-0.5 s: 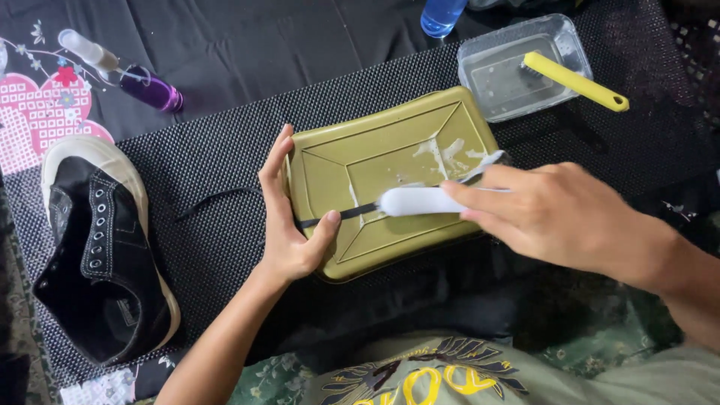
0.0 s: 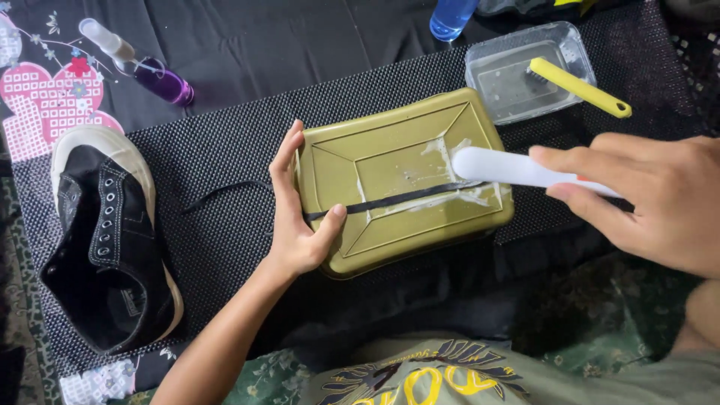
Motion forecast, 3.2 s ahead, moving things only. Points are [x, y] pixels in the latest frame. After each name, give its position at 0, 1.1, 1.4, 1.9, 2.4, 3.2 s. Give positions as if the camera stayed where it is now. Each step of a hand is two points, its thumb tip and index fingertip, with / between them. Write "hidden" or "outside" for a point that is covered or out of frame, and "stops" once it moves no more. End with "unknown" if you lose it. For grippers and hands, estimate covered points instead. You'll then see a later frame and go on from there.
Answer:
white cleaning brush: [526, 171] [411, 199] [478, 184] [419, 197] [555, 159] [531, 91]
right hand: [557, 183]/[539, 148] [438, 215]/[415, 181] [515, 209]/[492, 170] [450, 214]/[428, 179] [578, 182]/[567, 140] [547, 114]/[542, 92]

